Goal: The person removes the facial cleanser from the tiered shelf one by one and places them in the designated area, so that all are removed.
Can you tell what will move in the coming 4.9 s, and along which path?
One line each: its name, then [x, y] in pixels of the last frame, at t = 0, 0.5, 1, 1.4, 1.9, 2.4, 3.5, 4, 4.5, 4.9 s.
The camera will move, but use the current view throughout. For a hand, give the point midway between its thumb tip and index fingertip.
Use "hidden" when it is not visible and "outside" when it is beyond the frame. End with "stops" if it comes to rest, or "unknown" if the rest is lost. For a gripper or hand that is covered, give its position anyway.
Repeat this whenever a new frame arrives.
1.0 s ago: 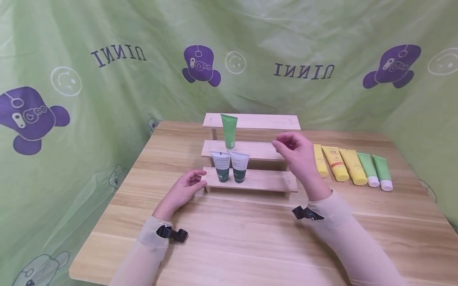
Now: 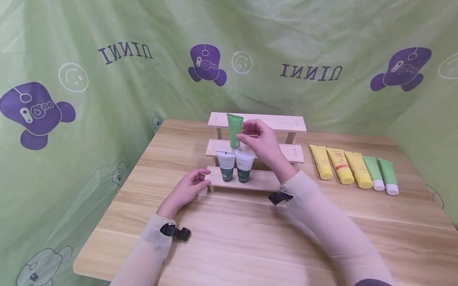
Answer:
light green tube with white cap: [235, 131] [235, 131] [243, 131] [263, 132] [314, 142] [379, 151] [405, 173] [407, 177] [409, 181] [409, 181]
right hand: [240, 130] [237, 130] [246, 130] [266, 129] [320, 140] [386, 150] [412, 165] unknown

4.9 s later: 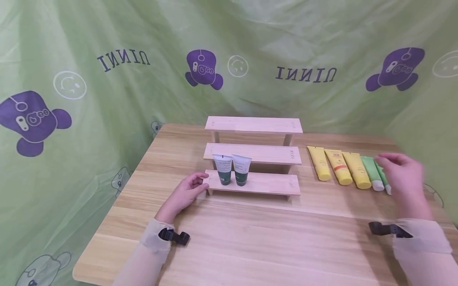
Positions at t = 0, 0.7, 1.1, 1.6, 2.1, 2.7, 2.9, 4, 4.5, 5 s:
white and dark green tube: [241, 170] [241, 170] [241, 170] [241, 170] [248, 173] [304, 178] [313, 183] [332, 204] [335, 210] [332, 211]
right hand: [377, 155] [275, 168] [249, 168] [243, 170] [253, 170] [311, 174] [320, 179] [336, 194] [339, 200] [344, 195]

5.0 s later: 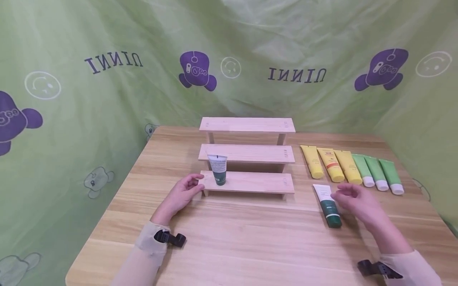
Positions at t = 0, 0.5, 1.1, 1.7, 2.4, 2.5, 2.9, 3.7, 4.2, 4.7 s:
white and dark green tube: [219, 170] [219, 170] [219, 170] [219, 170] [219, 170] [219, 170] [220, 169] [255, 173] [326, 173] [350, 194]
right hand: [336, 191] [304, 183] [254, 178] [231, 166] [223, 166] [223, 166] [223, 164] [263, 166] [337, 167] [357, 183]

